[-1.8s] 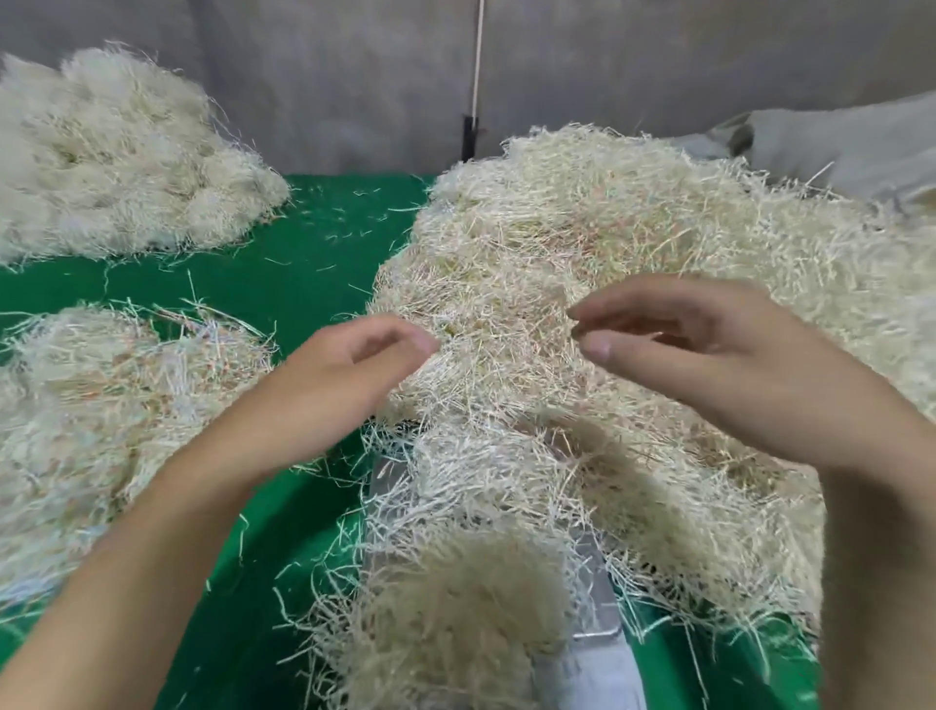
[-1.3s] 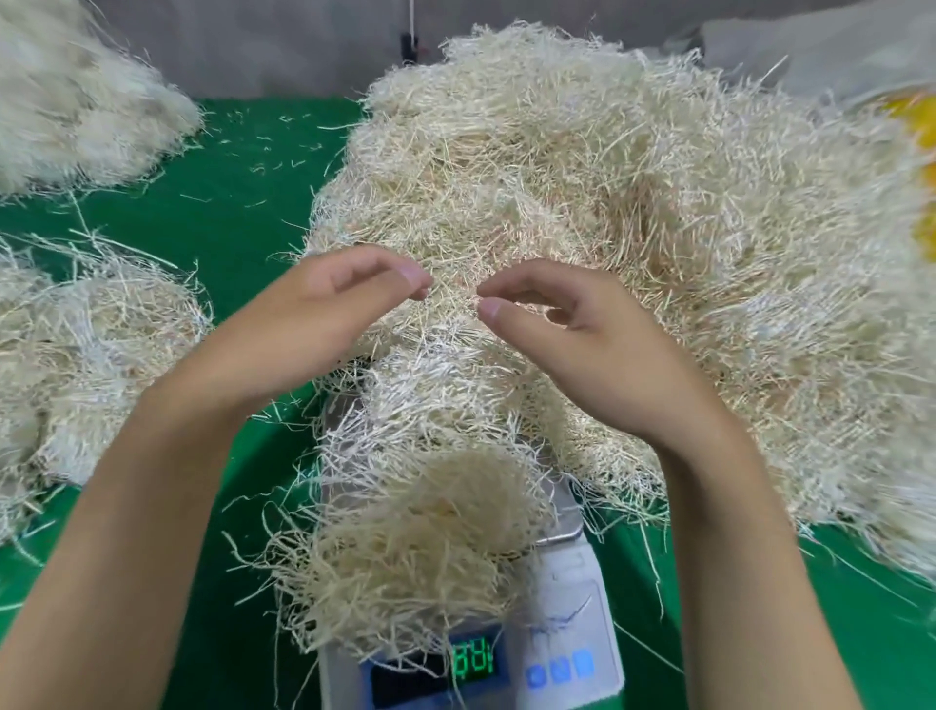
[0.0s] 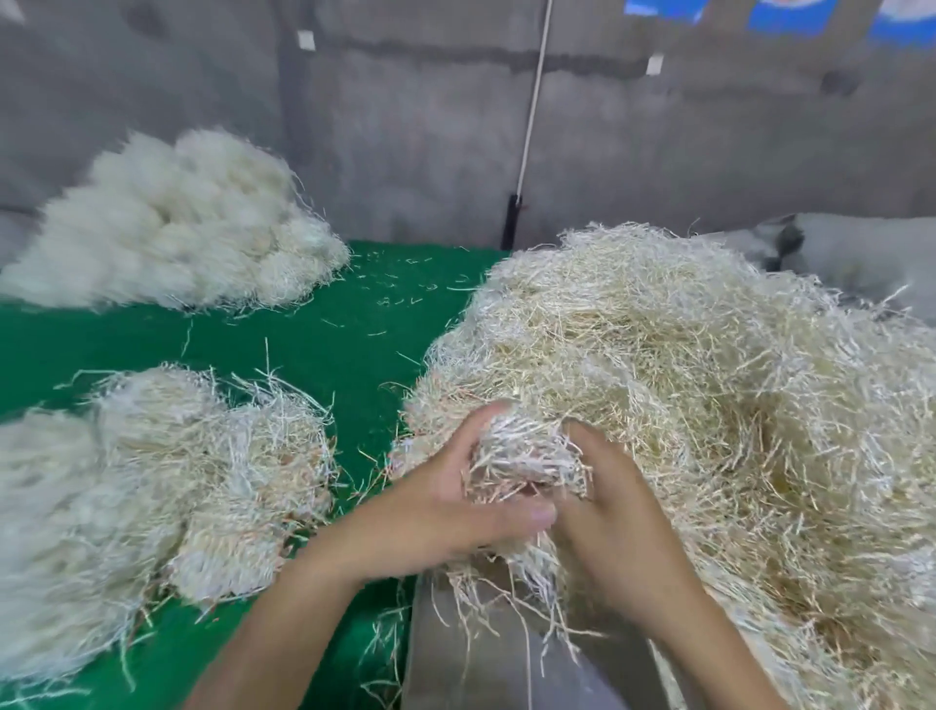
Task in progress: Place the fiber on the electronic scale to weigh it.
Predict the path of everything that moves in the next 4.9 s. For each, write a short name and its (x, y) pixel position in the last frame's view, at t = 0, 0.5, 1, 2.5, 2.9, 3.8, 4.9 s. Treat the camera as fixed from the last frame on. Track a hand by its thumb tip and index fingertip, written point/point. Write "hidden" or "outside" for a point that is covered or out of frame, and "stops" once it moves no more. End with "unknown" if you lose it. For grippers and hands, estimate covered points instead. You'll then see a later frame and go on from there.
bundle of pale fiber: (524, 468) (480, 403) (525, 348) (500, 377) (491, 385) (473, 372) (145, 428)
left hand: (573, 499)/(527, 385) (473, 408)/(479, 371) (526, 415)/(524, 303) (550, 375)/(478, 319) (502, 388)/(516, 327) (506, 368)/(499, 333) (134, 456)/(121, 391)
right hand: (531, 482)/(529, 410) (504, 382)/(499, 359) (526, 334)/(527, 318) (498, 365)/(491, 381) (519, 361)/(510, 407) (488, 411)/(496, 361) (512, 457)/(503, 411)

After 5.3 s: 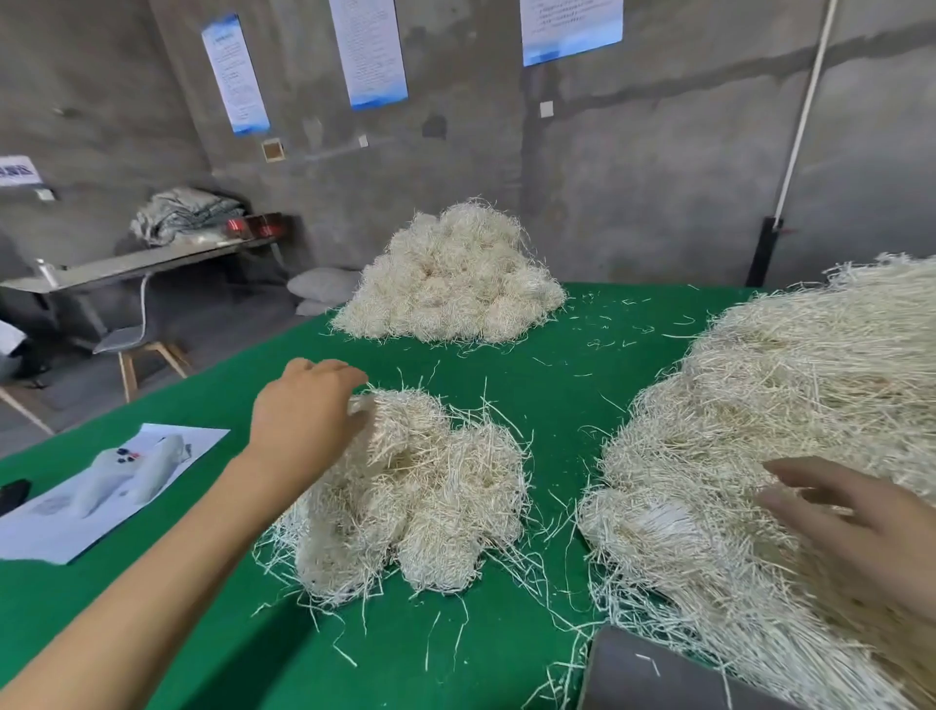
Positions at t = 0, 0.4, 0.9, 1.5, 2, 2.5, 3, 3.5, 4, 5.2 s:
bundle of pale fiber: hidden hidden hidden (798, 427) (705, 427) (746, 454) (807, 433) (738, 443) (639, 509) (735, 449)
left hand: (372, 408)/(363, 376) (426, 430)/(408, 422) (833, 511)/(813, 450) (779, 391)/(793, 388) (731, 380)/(710, 355) (760, 434)/(710, 450) (844, 410)/(761, 362) (746, 395)/(731, 403) (618, 524)/(590, 497) (801, 488)/(780, 421)
right hand: (781, 498)/(762, 464) (846, 463)/(821, 444) outside/(930, 490) (880, 496)/(891, 402) (887, 519)/(873, 450) (824, 538)/(833, 532) (874, 417)/(830, 414) (876, 446)/(849, 375) outside (748, 461)/(730, 431)

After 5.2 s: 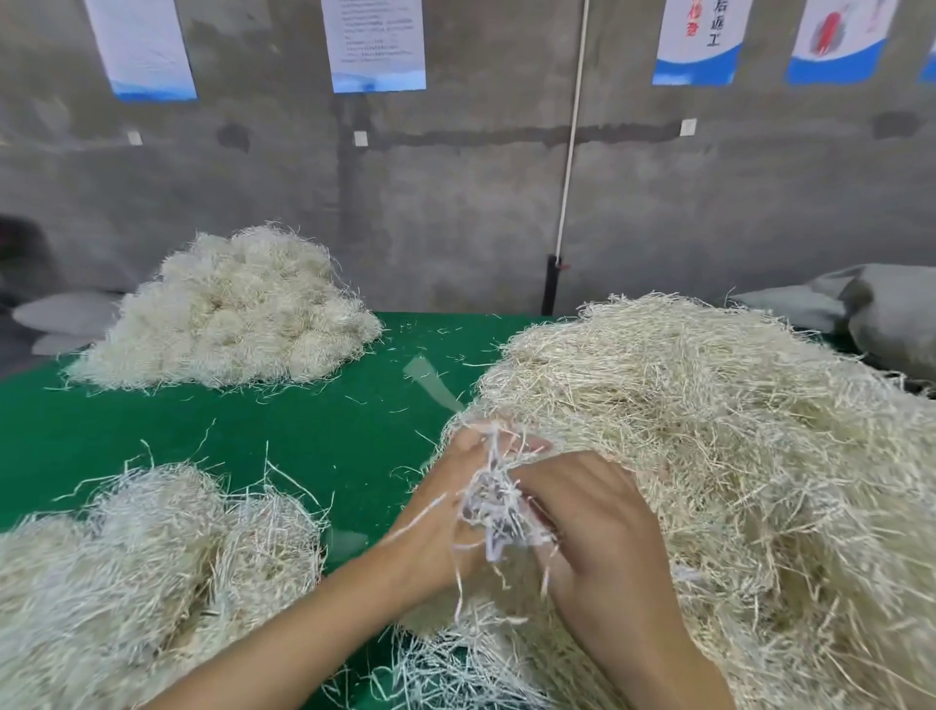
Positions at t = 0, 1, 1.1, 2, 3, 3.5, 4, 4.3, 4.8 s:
bundle of pale fiber: (500, 501) (361, 421) (348, 414) (509, 492) (551, 518) (488, 450) (448, 506) (451, 481) (500, 473)
right hand: (513, 509)/(494, 485) (566, 541)/(571, 529) (552, 514)/(543, 465) (633, 470)/(596, 428) (546, 552)/(576, 458) (487, 562)/(455, 579) (598, 555)/(574, 543) (610, 493)/(575, 468) (485, 559)/(580, 448)

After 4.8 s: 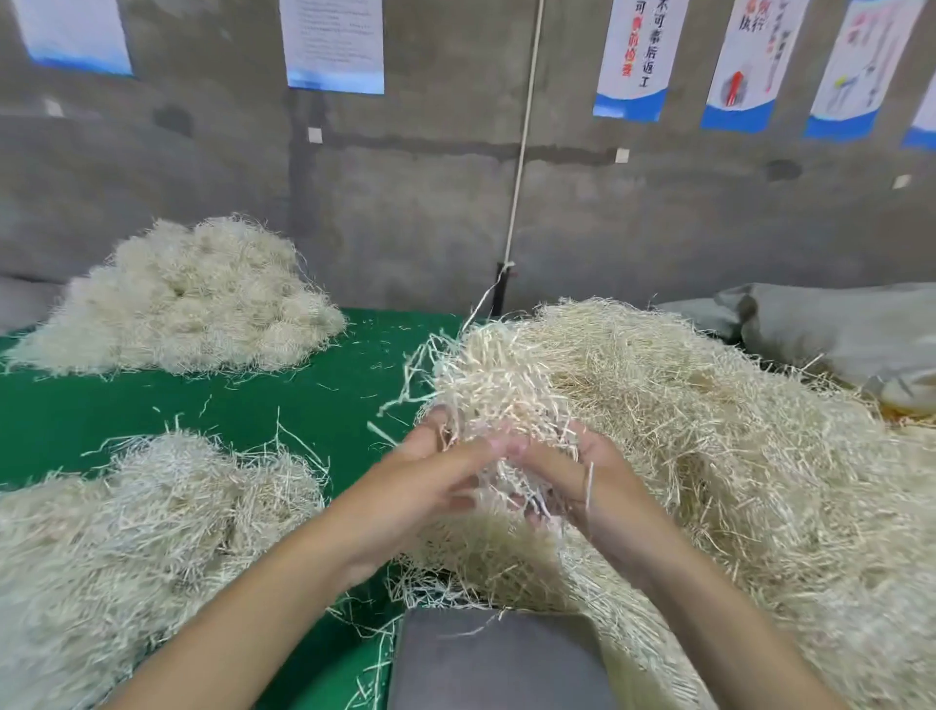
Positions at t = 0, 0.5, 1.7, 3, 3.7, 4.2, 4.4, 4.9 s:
bundle of pale fiber: (500, 403) (500, 702) (503, 687) stops
small clump of pale fiber: hidden hidden hidden (431, 328) (397, 478) (408, 404) (468, 421) (509, 568)
left hand: (523, 443)/(460, 396) outside/(513, 627) (461, 477)/(483, 483) (441, 369)/(453, 360) (350, 476)/(325, 482) (362, 407)/(382, 416) (447, 427)/(467, 413) (481, 547)/(483, 531)
right hand: (501, 443)/(547, 397) outside/(506, 666) (633, 440)/(611, 432) (458, 346)/(438, 316) (556, 461)/(561, 472) (557, 438)/(524, 361) (447, 427)/(453, 355) (545, 558)/(544, 577)

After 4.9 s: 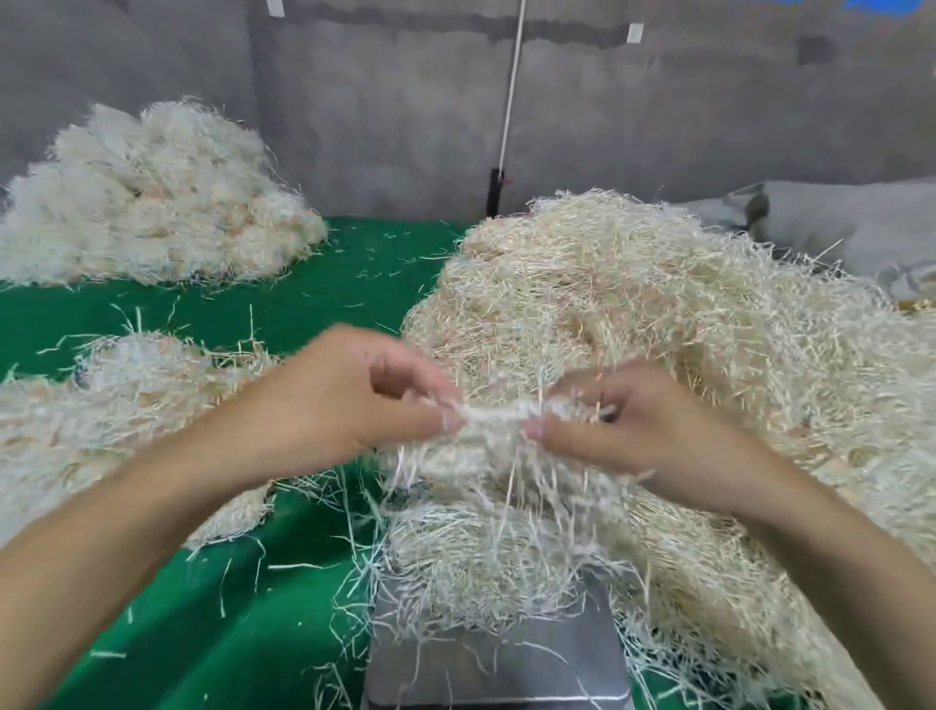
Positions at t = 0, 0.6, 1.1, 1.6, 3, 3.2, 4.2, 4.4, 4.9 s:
tuft of pale fiber strands: hidden hidden hidden hidden (395, 318) (443, 364) (489, 281) (485, 364) hidden
left hand: (464, 427)/(467, 412) (482, 431)/(503, 434) (371, 310)/(452, 345) (445, 314)/(450, 324) (378, 256)/(391, 283) (415, 364)/(400, 410) (512, 325)/(529, 286) (462, 350)/(504, 279) (478, 417)/(485, 434)
right hand: (532, 434)/(530, 456) (598, 442)/(559, 425) (591, 355)/(578, 375) (571, 344)/(559, 330) (508, 346)/(519, 367) (531, 331)/(529, 353) (493, 268)/(490, 255) (542, 357)/(546, 362) (670, 391)/(623, 375)

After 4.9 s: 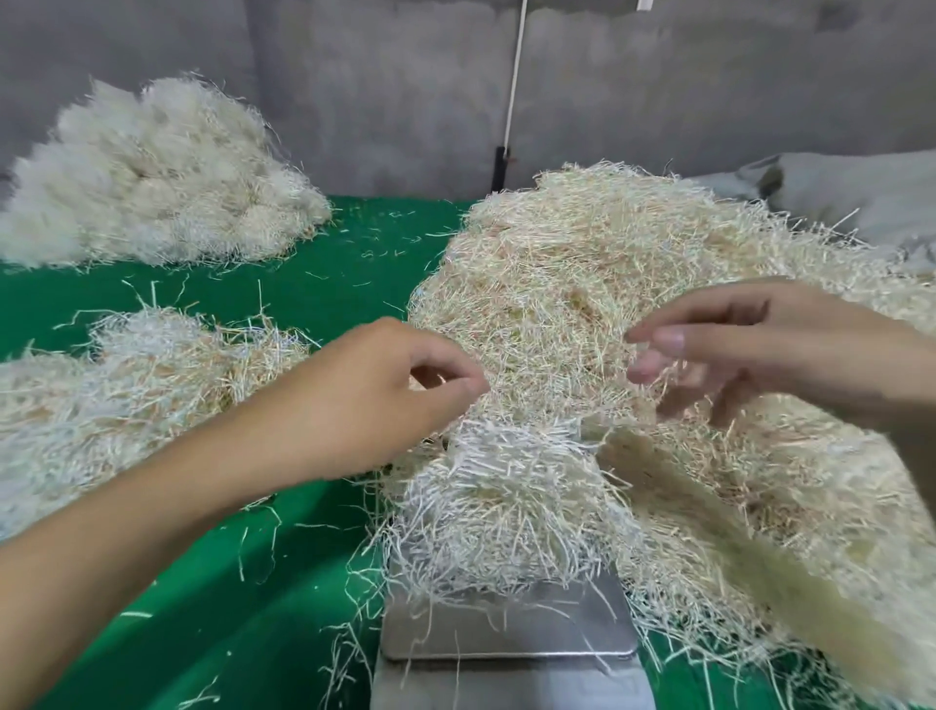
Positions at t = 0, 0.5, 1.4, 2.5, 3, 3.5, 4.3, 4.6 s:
pinch of pale fiber strands: hidden hidden hidden (427, 357) (380, 226) (535, 302) hidden hidden
left hand: (487, 382)/(494, 399) (540, 332)/(540, 342) (490, 321)/(489, 326) (440, 356)/(379, 363) (398, 182)/(394, 221) (559, 321)/(555, 332) (517, 348)/(511, 382) (498, 264)/(505, 305)
right hand: (679, 349)/(632, 339) (648, 258)/(635, 268) (572, 365)/(535, 322) (525, 351)/(528, 361) (525, 337)/(517, 320) (544, 285)/(540, 287) (644, 376)/(586, 338) (640, 306)/(602, 335)

